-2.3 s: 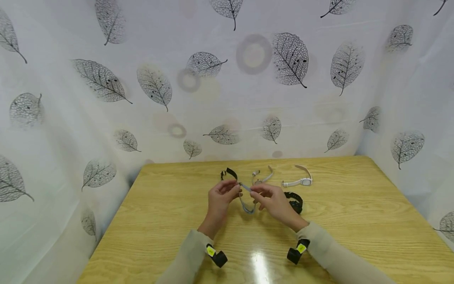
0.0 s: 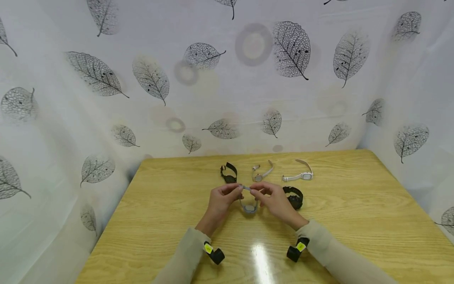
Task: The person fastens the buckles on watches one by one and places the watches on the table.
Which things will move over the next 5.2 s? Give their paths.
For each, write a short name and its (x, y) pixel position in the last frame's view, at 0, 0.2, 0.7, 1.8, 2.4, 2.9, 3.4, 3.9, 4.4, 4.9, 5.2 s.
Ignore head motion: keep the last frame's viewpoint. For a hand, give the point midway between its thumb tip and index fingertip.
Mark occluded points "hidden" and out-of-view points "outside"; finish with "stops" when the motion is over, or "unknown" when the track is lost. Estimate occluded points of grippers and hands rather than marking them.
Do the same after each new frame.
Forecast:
left hand: (242, 187) (243, 188) (244, 190) (246, 193) (239, 188) (241, 190) (244, 194) stops

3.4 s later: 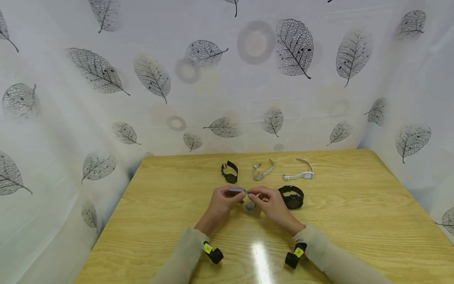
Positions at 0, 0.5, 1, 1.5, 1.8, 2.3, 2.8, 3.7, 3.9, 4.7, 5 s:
grey-blue watch: (250, 205) (248, 207) (247, 207) (248, 210) (245, 204) (245, 201) (242, 200) stops
right hand: (247, 194) (248, 195) (249, 196) (248, 197) (249, 193) (243, 182) (240, 182) (249, 182) stops

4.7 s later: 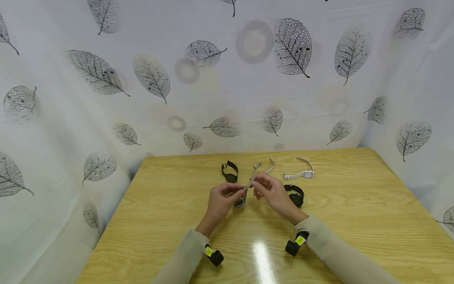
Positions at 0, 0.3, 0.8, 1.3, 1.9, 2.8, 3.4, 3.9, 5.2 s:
left hand: (244, 190) (245, 190) (245, 189) (244, 191) (238, 191) stops
right hand: (251, 182) (251, 182) (250, 184) (248, 183) (249, 182) (246, 187) stops

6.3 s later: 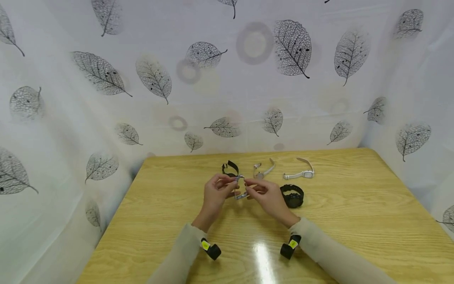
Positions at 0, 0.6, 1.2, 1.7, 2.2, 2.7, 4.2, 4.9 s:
left hand: (234, 181) (237, 190) (236, 190) (235, 190) (236, 191) (236, 194) (236, 194) (231, 183)

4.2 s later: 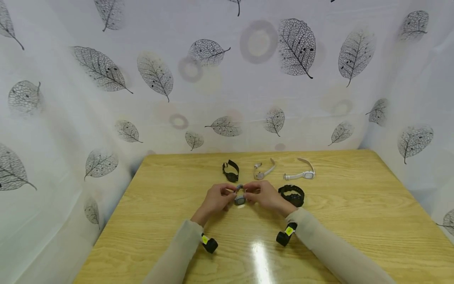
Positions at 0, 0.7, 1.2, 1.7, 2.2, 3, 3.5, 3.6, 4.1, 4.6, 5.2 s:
left hand: (237, 193) (232, 182) (225, 169) (224, 167) (225, 168) (227, 168) (227, 169) (226, 169) (223, 167) (221, 161) (220, 160)
right hand: (243, 192) (246, 180) (239, 169) (236, 168) (234, 169) (234, 169) (235, 169) (235, 169) (232, 167) (232, 161) (234, 158)

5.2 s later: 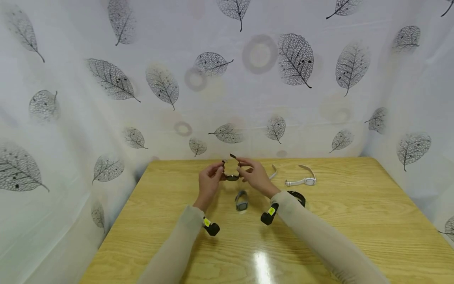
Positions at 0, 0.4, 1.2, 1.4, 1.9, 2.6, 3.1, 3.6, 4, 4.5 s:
slim black watch: (232, 175) (234, 177) (236, 181) (236, 183) (235, 184) (235, 186) stops
right hand: (236, 163) (239, 160) (241, 165) (241, 168) (237, 173) (236, 173) (237, 174) stops

